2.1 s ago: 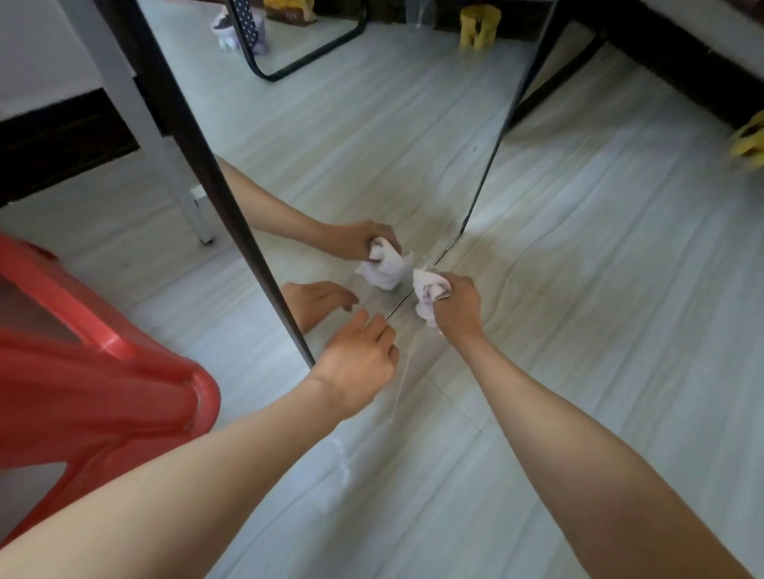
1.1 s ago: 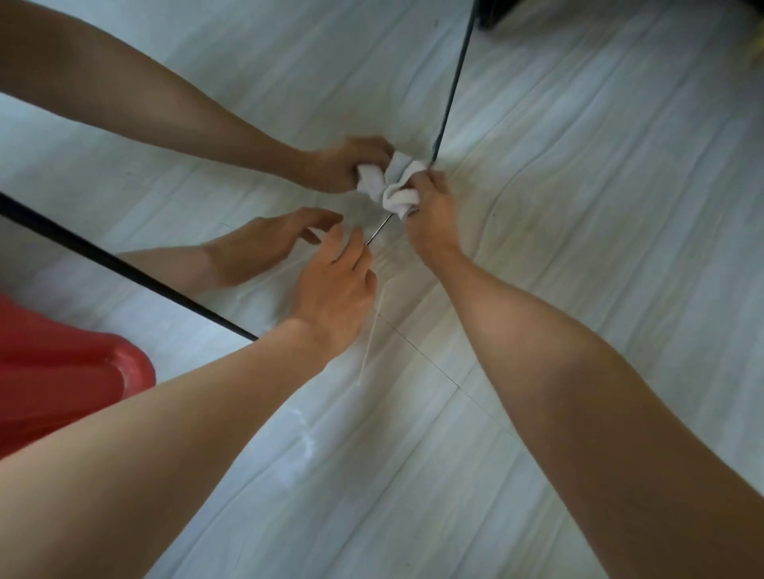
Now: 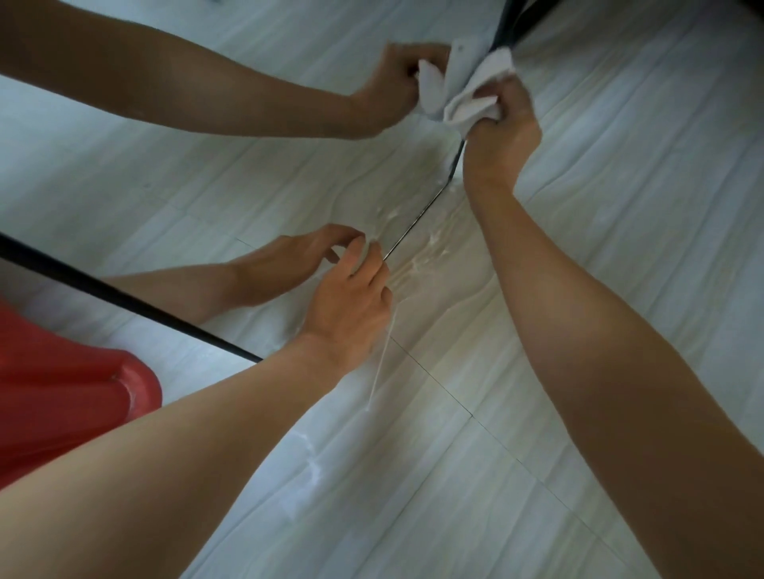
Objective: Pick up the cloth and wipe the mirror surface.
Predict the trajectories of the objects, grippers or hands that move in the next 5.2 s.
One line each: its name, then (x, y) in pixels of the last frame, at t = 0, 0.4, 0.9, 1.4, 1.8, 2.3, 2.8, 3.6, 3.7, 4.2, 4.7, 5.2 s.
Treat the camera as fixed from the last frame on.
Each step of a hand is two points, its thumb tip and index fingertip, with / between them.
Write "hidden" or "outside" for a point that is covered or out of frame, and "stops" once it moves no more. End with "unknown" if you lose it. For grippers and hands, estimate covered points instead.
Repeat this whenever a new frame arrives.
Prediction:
white cloth: (476, 91) (462, 158) (440, 193) (416, 187) (359, 285) (260, 449) (308, 458) (263, 465) (280, 458) (325, 391) (274, 395) (267, 403)
left hand: (384, 288)/(383, 260) (376, 309)/(377, 276) (372, 297)/(379, 257) (333, 352)/(348, 308) (270, 388)/(273, 372) (175, 473)/(158, 482) (204, 452)/(226, 379) (163, 408)/(136, 423) (212, 453)/(196, 451) (224, 476)/(253, 438) (196, 360)/(224, 282) (201, 361)/(231, 295)
right hand: (488, 123)/(471, 94) (484, 167)/(472, 144) (461, 200)/(447, 180) (424, 208)/(416, 193) (369, 291)/(363, 284) (286, 432)/(267, 445) (347, 413)/(345, 444) (348, 445)/(324, 418) (325, 430)/(286, 426) (333, 409)/(337, 378) (286, 383)/(284, 378) (275, 371)/(281, 374)

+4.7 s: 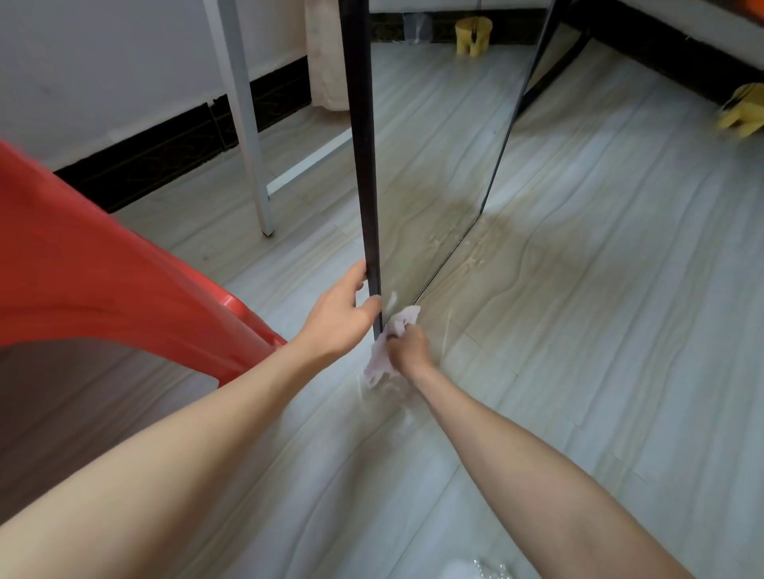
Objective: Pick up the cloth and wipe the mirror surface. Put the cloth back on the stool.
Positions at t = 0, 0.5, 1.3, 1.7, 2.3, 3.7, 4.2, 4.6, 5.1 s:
white cloth: (386, 345) (381, 349) (374, 397) (400, 344) (392, 316) (400, 356) hidden hidden hidden
left hand: (372, 293)/(386, 251) (368, 299)/(381, 264) (353, 313)/(367, 276) (348, 316)/(349, 283) (360, 311)/(378, 274) (355, 353)/(358, 355) unknown
right hand: (395, 334)/(389, 336) (389, 325)/(387, 334) (385, 371)/(383, 380) (415, 331)/(421, 331) (398, 315)/(391, 325) (427, 336)/(413, 346) unknown

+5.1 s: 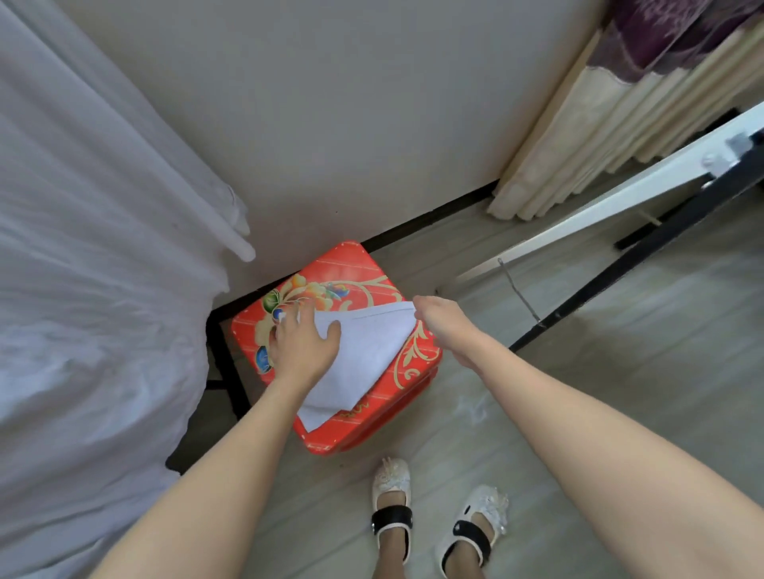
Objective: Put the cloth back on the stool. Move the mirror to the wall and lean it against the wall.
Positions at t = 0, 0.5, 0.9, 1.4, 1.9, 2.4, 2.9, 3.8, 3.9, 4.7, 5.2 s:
white cloth: (356, 355) (336, 399) hidden hidden hidden hidden hidden hidden hidden hidden hidden
black-framed standing mirror: (680, 227) (680, 227) outside outside outside outside outside outside outside outside hidden
left hand: (334, 320)/(311, 297) (449, 104)/(439, 89) unknown
right hand: (414, 304)/(400, 319) (589, 100)/(546, 140) unknown

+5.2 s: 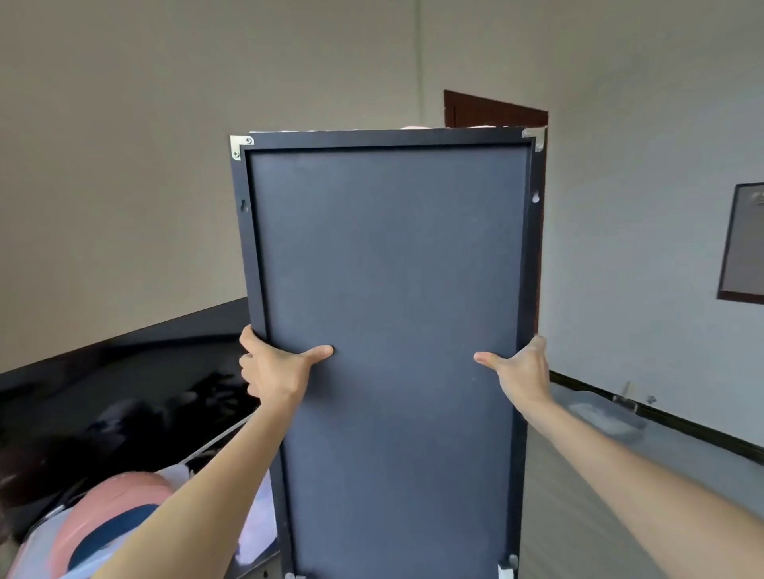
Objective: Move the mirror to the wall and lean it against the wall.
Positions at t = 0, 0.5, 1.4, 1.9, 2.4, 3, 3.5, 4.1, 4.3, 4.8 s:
black-framed standing mirror: (398, 406) (598, 308) (756, 285) outside outside outside outside outside outside outside
left hand: (334, 344)/(257, 326) (536, 246)/(473, 238) (706, 236)/(654, 233) (732, 259)/(690, 256) (761, 270)/(720, 264) (758, 281)/(730, 284) outside/(751, 269) outside outside outside
right hand: (474, 353)/(518, 343) (681, 255)/(735, 246) outside outside outside outside outside outside outside outside

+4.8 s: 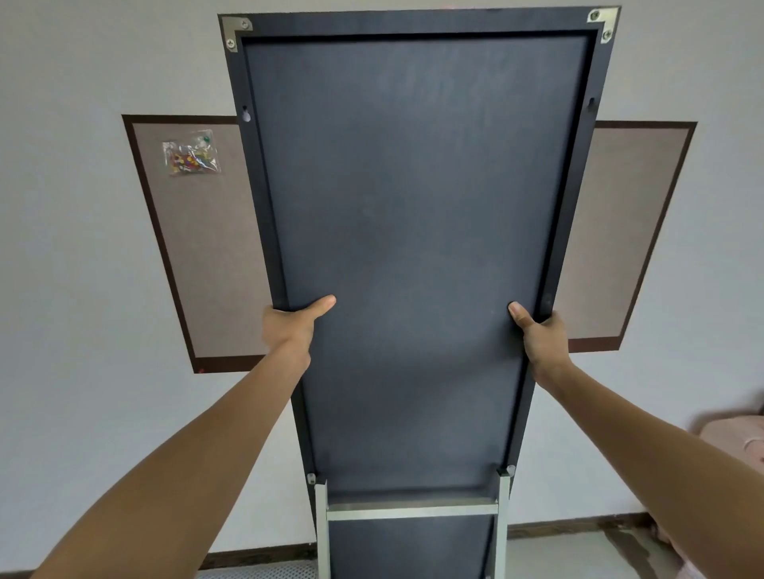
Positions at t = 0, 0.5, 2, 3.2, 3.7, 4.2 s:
black-framed standing mirror: (415, 352) (408, 320) (427, 306) (426, 311) (423, 312) (428, 317)
left hand: (334, 294)/(303, 299) (345, 280)/(318, 287) (373, 277)/(347, 281) (368, 284)/(346, 289) (364, 288)/(344, 293) (366, 296)/(346, 298)
right hand: (509, 301)/(520, 301) (482, 282)/(489, 283) (488, 281)/(496, 284) (505, 297)/(503, 295) (503, 295)/(502, 293) (511, 306)/(509, 306)

